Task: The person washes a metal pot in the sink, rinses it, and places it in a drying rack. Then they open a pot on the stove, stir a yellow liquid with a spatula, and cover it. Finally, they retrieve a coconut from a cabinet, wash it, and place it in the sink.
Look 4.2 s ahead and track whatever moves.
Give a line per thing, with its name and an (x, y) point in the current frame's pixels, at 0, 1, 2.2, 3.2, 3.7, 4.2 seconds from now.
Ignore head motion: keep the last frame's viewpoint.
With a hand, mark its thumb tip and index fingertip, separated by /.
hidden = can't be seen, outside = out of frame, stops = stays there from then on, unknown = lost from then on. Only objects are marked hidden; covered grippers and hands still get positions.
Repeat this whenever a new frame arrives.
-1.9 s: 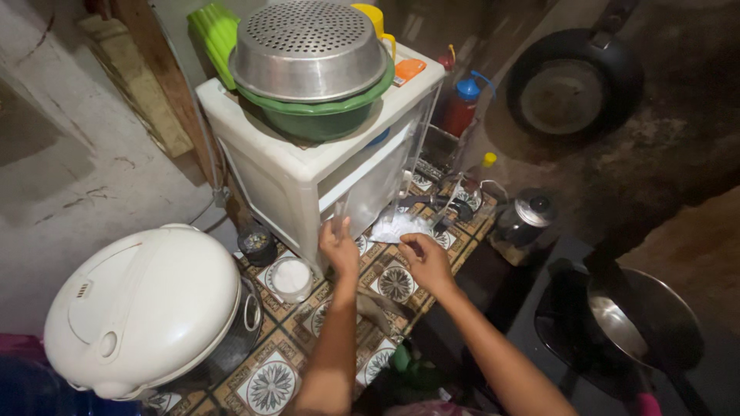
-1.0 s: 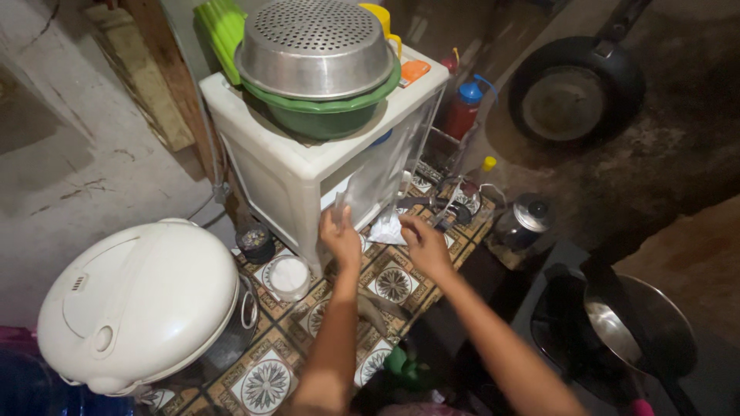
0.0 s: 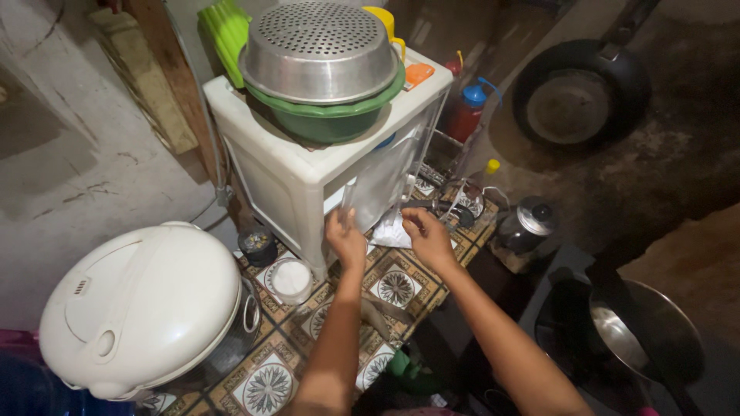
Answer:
left hand: (352, 210)/(345, 210) (348, 218)/(343, 219) (346, 211)/(341, 209) (363, 234)/(361, 212) (364, 238)/(362, 220) (362, 258)/(364, 239)
right hand: (404, 224)/(403, 213) (403, 226)/(404, 215) (384, 204)/(388, 180) (397, 197)/(407, 171) (395, 201)/(405, 169) (391, 226)/(397, 200)

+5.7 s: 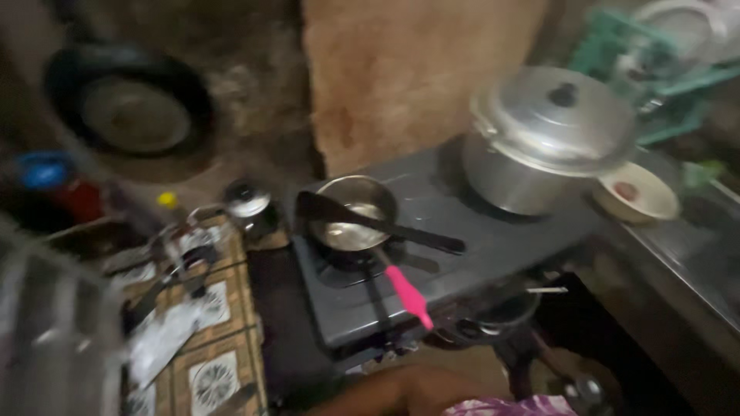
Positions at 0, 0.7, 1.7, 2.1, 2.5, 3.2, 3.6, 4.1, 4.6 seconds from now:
brown stone pestle: hidden hidden (623, 373) (662, 375) (658, 345) (739, 351) outside outside outside
left hand: (288, 390)/(258, 379) (406, 383)/(384, 350) (580, 395)/(578, 374) (632, 406)/(625, 390) (640, 379)/(628, 362) (648, 359)/(650, 350) (651, 314)/(654, 306) (679, 290)/(682, 286) outside
right hand: outside outside/(366, 391) (628, 367)/(620, 357) (672, 361)/(659, 353) (659, 354)/(656, 334) (714, 366)/(711, 355) outside outside outside

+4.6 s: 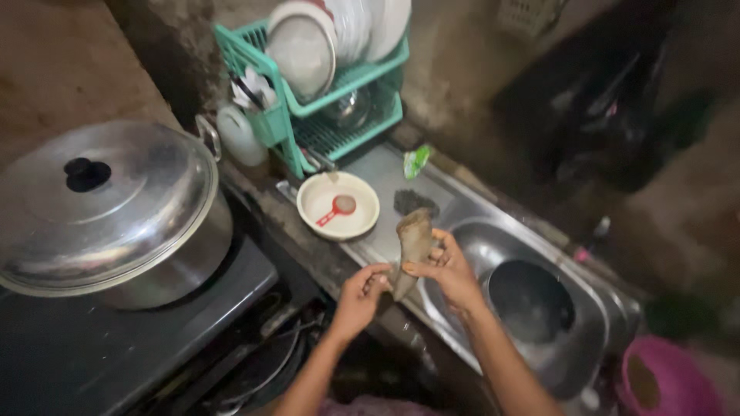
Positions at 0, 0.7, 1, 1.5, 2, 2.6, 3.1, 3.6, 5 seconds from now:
brown stone pestle: (413, 246) (396, 142) (375, 106) (367, 86) (364, 87) (352, 84) (358, 64) stops
left hand: (383, 279)/(388, 269) (374, 151)/(381, 144) (345, 98)/(354, 97) (340, 67)/(348, 79) (346, 71)/(352, 85) (340, 83)/(333, 80) (363, 181)/(369, 191) (385, 277)/(386, 267) (524, 325)/(532, 326)
right hand: (408, 268)/(421, 232) (386, 140)/(402, 126) (356, 95)/(372, 89) (347, 76)/(364, 70) (349, 80)/(358, 67) (345, 79)/(346, 77) (389, 180)/(377, 175) (424, 263)/(404, 257) (574, 336)/(560, 325)

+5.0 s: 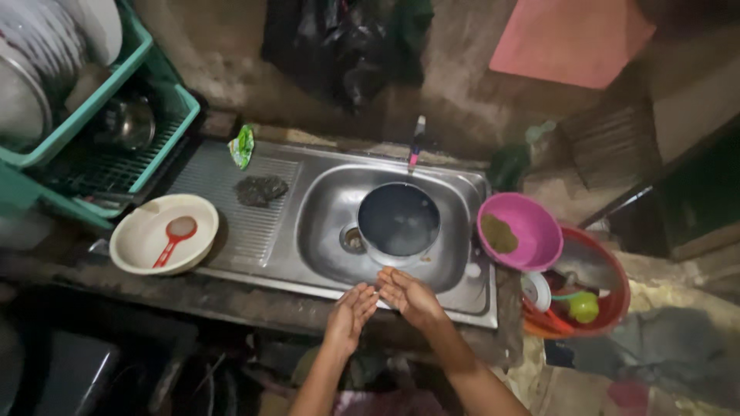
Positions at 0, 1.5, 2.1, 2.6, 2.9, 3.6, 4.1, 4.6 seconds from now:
left hand: (353, 289)/(365, 284) (348, 244)/(348, 245) (336, 281)/(339, 274) (335, 315)/(336, 307) (318, 379)/(310, 341) outside outside outside
right hand: (397, 273)/(386, 269) (365, 245)/(367, 241) (354, 280)/(358, 275) (358, 299)/(356, 295) (319, 344)/(300, 311) outside outside outside

